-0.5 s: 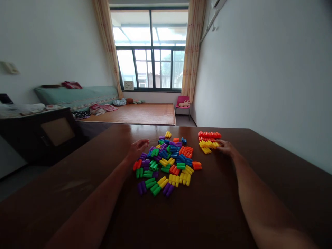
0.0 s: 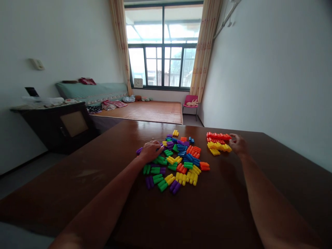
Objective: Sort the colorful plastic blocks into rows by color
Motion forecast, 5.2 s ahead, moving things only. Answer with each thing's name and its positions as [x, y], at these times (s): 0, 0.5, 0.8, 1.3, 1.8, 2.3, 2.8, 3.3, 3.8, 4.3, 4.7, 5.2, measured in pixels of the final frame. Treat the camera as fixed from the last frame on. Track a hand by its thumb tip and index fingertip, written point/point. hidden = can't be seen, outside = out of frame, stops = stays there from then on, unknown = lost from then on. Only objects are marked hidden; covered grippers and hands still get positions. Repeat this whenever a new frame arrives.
yellow plastic block: [165, 144] [167, 143] [168, 142] [170, 141] [184, 141] [227, 145] [225, 156] [225, 156] [225, 156] [220, 156] [222, 155] [223, 153]
orange plastic block: [137, 160] [130, 161] stops
left hand: [164, 148]/[163, 151] [166, 144]/[168, 140] [167, 147]/[167, 146] [172, 139]/[170, 139] [186, 145]/[185, 142] [174, 146]/[174, 143] [169, 149]/[172, 147] [167, 148]/[170, 147] [165, 148]/[168, 146] [164, 147]/[167, 146] [170, 151]/[173, 151] [171, 152]/[173, 152]
right hand: [230, 140]/[229, 136] [227, 137]/[223, 132] [221, 135]/[216, 131] [203, 137]/[199, 133] [185, 145]/[184, 141] [222, 144]/[224, 142] [223, 152]/[222, 149] [224, 157]/[224, 155] [220, 155]/[215, 151] [222, 160]/[218, 154] [216, 155]/[212, 153] [197, 156]/[198, 156]

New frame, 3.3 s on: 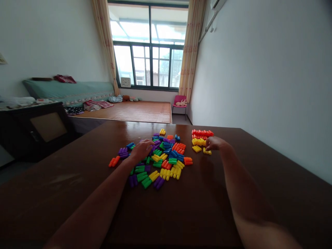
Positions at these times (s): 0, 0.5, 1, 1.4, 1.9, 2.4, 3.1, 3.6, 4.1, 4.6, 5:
orange plastic block: [182, 146] [182, 146] [182, 146] [182, 146] [182, 146] [180, 146] [181, 145] [213, 139] [210, 138] [209, 137] hidden
left hand: [152, 147]/[156, 145] [151, 147]/[154, 145] [149, 146]/[152, 145] [155, 149]/[158, 149] [156, 151]/[159, 151] [117, 143]/[119, 139] [123, 144]/[125, 141] stops
right hand: [206, 152]/[206, 150] [203, 150]/[199, 147] [205, 154]/[201, 150] [199, 151]/[196, 149] [181, 153]/[183, 153] [182, 157]/[180, 154] [186, 150]/[184, 145] [214, 141]/[213, 140] [214, 140]/[210, 138] [180, 147]/[178, 143] [183, 148]/[183, 145]

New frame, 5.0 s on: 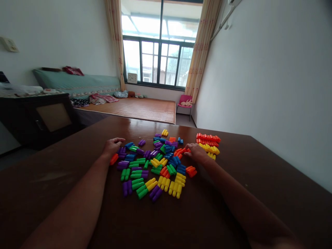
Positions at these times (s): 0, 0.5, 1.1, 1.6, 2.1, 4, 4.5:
orange plastic block: [178, 152] [178, 152] [178, 152] [178, 155] [187, 144] [216, 143] [216, 145]
orange plastic block: [187, 150] [207, 137] [205, 139] hidden hidden hidden hidden
right hand: [186, 153]/[186, 150] [206, 139]/[204, 136] [204, 139]/[201, 137] [185, 156]/[178, 153] [191, 146]/[186, 142] [214, 143]/[218, 143] [193, 145]/[191, 143]

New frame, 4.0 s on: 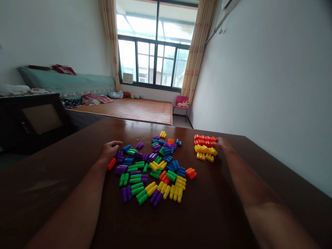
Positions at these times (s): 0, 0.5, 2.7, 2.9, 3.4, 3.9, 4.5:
left hand: [120, 147]/[122, 144] [119, 144]/[121, 141] [133, 152]/[135, 150] [140, 150]/[141, 148] stops
right hand: [211, 144]/[215, 144] [192, 147]/[190, 145] [178, 163]/[176, 161] [178, 163]/[176, 161] [210, 156]/[209, 154] [217, 157]/[214, 154] [211, 155]/[209, 146]

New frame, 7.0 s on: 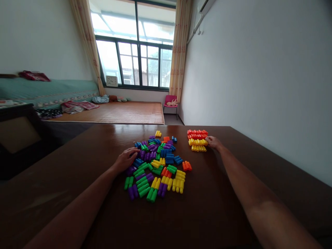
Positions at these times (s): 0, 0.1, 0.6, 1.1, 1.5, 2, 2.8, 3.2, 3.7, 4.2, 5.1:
orange plastic block: [187, 166] [187, 166] [191, 165] [198, 164] [206, 164] stops
yellow plastic block: [181, 176] [181, 176] [179, 174] [187, 160] [187, 163] [211, 149] [208, 149] stops
yellow plastic block: [178, 185] [178, 185] [178, 185] [178, 185] [178, 185] [178, 185] [178, 185] [183, 167] [201, 145] [198, 148] [197, 147]
yellow plastic block: [195, 148] [195, 148] [195, 148] [195, 148] [195, 148] [195, 148] [195, 148] [195, 148] [195, 148] [189, 148] [188, 148]
right hand: [203, 138]/[204, 140] [200, 138]/[201, 139] [183, 181]/[176, 174] [187, 154]/[187, 154] [189, 169]/[184, 161] [207, 146]/[214, 148] [192, 167]/[186, 163] [185, 171]/[184, 168] [198, 148]/[200, 145] [200, 151]/[199, 146] [195, 148]/[195, 145]

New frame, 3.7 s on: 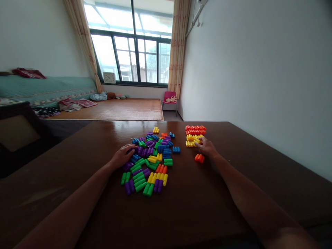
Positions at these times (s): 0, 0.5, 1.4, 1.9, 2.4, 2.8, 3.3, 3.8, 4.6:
yellow plastic block: [156, 130] [156, 130] [156, 130] [156, 130] [156, 130] [156, 130] [156, 130] [154, 133] [142, 144]
left hand: [136, 151]/[138, 149] [136, 151]/[138, 149] [135, 151]/[138, 149] [135, 151]/[138, 149] [136, 151]/[138, 149] [136, 151]/[138, 149] [130, 144]/[134, 145] [129, 145]/[134, 147] [141, 149]/[141, 143]
right hand: [195, 144]/[197, 140] [197, 147]/[196, 141] [192, 144]/[192, 141] [185, 145]/[182, 140] [190, 146]/[186, 145] [206, 146]/[207, 144] [187, 141]/[184, 138] [156, 135]/[152, 132] [142, 144]/[143, 144]

